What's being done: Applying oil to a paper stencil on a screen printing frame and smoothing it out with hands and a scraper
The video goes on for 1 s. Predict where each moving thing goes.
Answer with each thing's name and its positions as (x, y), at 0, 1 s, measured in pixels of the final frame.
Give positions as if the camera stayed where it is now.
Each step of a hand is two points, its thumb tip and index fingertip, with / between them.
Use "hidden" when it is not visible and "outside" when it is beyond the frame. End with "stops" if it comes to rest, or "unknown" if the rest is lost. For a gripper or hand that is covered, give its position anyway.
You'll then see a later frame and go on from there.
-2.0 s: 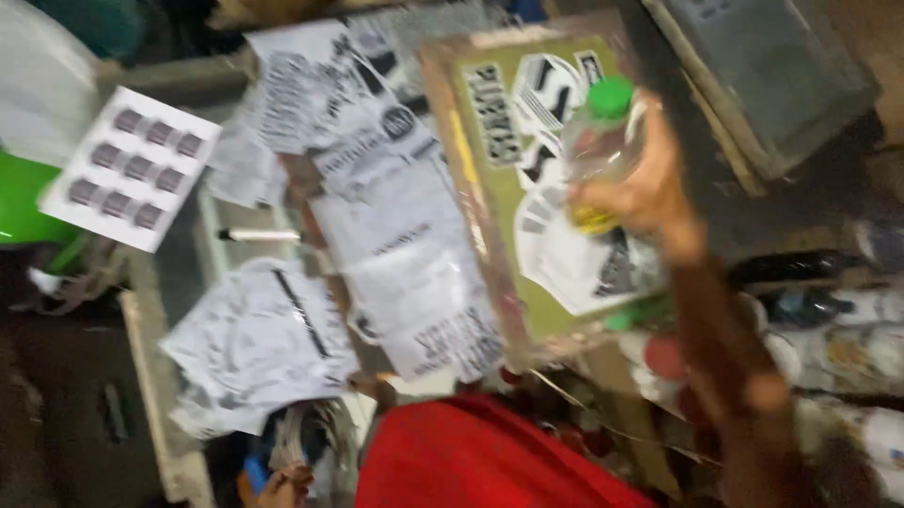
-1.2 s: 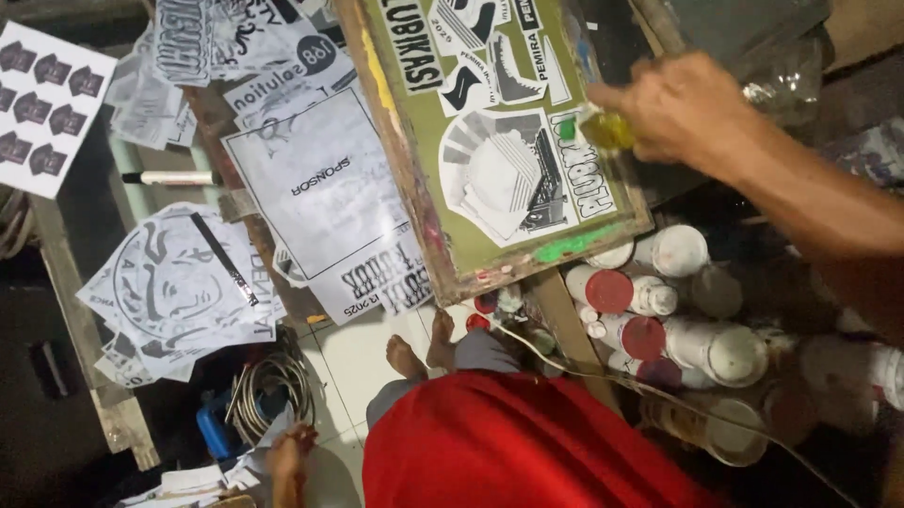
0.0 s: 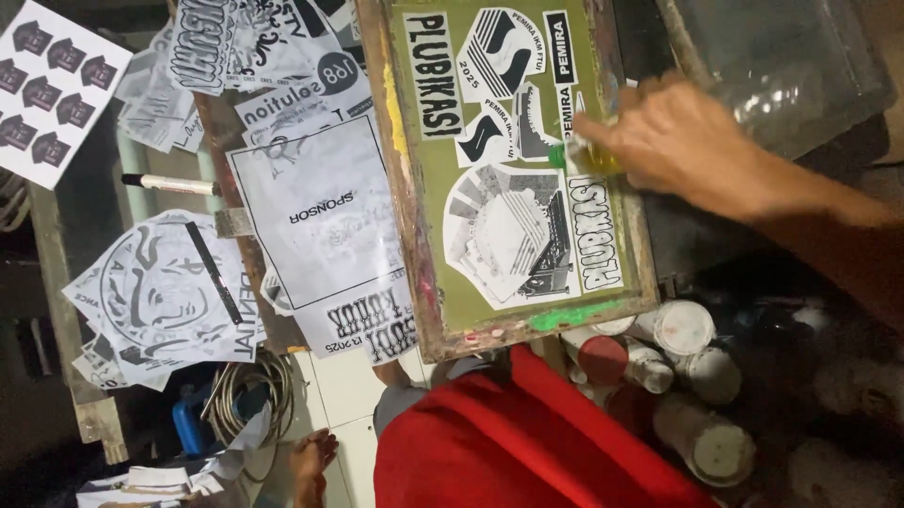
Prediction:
oil bottle with green cap: (664, 134) (739, 89)
right hand: (617, 114)/(607, 113) (718, 96)/(695, 80)

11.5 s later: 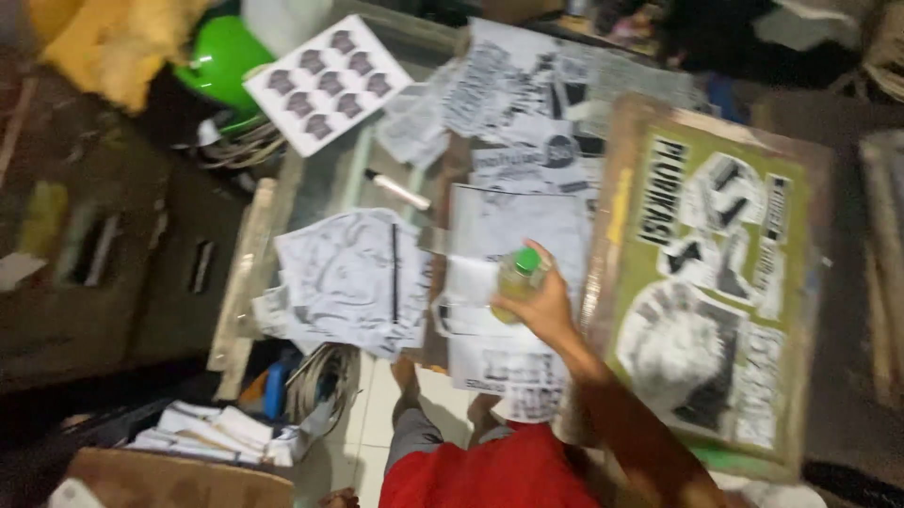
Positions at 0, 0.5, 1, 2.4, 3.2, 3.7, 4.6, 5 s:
oil bottle with green cap: (518, 285) (314, 160) (318, 177) stops
wooden screen printing frame: (702, 282) (702, 282) (683, 272) (663, 303) (701, 326) (710, 325) (704, 319) (704, 319)
outlined PLUBIKASI paper stencil: (760, 387) (760, 387) (760, 387) (760, 387) (760, 387) (647, 393) (653, 394) (660, 391)
right hand: (489, 304)/(527, 242) (288, 176)/(317, 126) (568, 253)/(600, 234) (755, 443)/(718, 439) (653, 453)/(653, 450) (623, 405)/(652, 378) (630, 355)/(641, 326) (624, 289)/(644, 257)

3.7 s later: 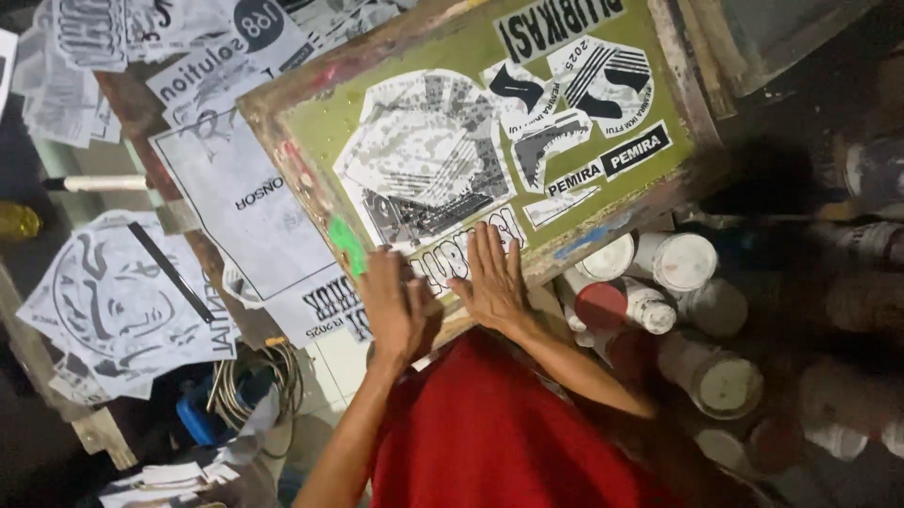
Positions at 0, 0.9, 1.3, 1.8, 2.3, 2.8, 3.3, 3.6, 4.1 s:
outlined PLUBIKASI paper stencil: (459, 257) (460, 257) (458, 253) (458, 253) (459, 251) (452, 258) (488, 256) (480, 260) (483, 262)
left hand: (413, 277)/(411, 260) (455, 281)/(438, 247) (428, 201)/(379, 168) (405, 131)/(356, 92) (464, 243)/(448, 190) (418, 219)/(376, 185) (467, 230)/(438, 195) (413, 186)/(355, 151) (447, 206)/(439, 160)
right hand: (448, 279)/(471, 234) (426, 228)/(434, 186) (392, 157)/(399, 106) (441, 150)/(461, 95) (403, 138)/(404, 89) (445, 192)/(464, 145) (452, 268)/(456, 222) (424, 233)/(441, 188) (404, 119)/(409, 61)

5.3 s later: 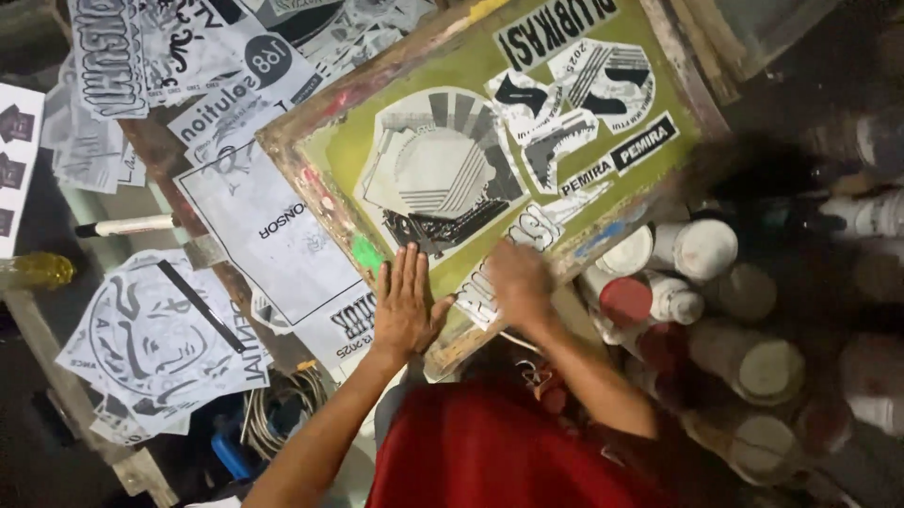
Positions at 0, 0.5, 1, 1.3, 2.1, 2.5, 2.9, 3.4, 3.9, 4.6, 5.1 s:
outlined PLUBIKASI paper stencil: (508, 264) (503, 268) (509, 260) (491, 255) (475, 255) (482, 243) (486, 228) stops
left hand: (456, 301)/(423, 256) (476, 328)/(457, 292) (472, 313)/(470, 291) (451, 278)/(443, 251) (551, 256)/(525, 201) (569, 261)/(553, 214) (589, 231)/(573, 182) (585, 242)/(585, 185) (632, 227)/(620, 171) (618, 213)/(603, 172) (620, 226)/(602, 176)
right hand: (502, 289)/(501, 288) (546, 220)/(545, 217) (540, 217)/(541, 211) (544, 208)/(542, 190) (567, 204)/(595, 171) (564, 209)/(583, 174) (585, 198)/(600, 162) (594, 198)/(604, 158) (631, 158)/(654, 130) (608, 149)/(633, 119) (630, 88)/(664, 76)

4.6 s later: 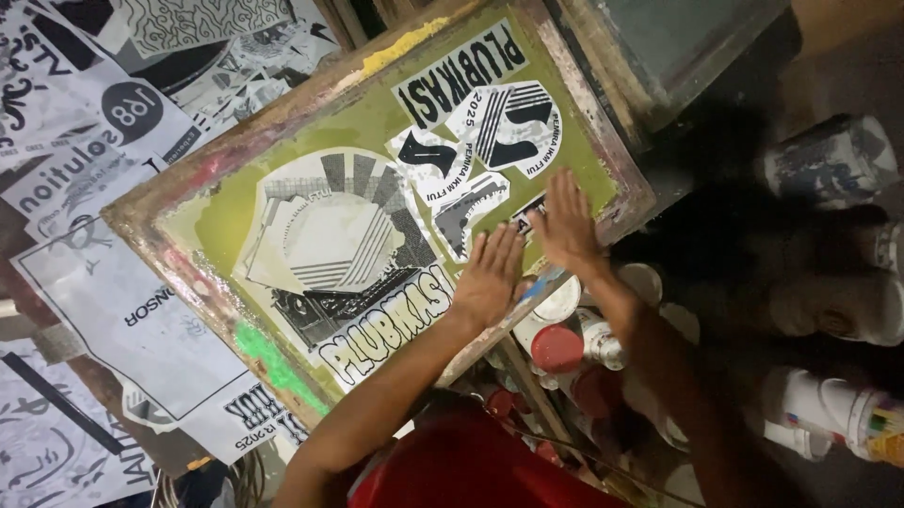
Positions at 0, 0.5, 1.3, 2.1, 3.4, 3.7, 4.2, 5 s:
small building picture paper cutout: (468, 212) (468, 212) (468, 212) (468, 212) (465, 214) (483, 219) (492, 222) (479, 230)
left hand: (536, 284)/(521, 239) (539, 299)/(520, 241) (566, 292)/(546, 234) (540, 311)/(515, 254) (512, 253)/(489, 200) (510, 252)/(506, 216) (453, 237)/(438, 205) (430, 224)/(410, 170)
right hand: (527, 211)/(551, 176) (543, 150)/(578, 134) (572, 184)/(579, 181) (578, 187)/(589, 178) (476, 119)/(514, 91) (492, 143)/(522, 106) (484, 238)/(497, 189) (461, 232)/(484, 190)

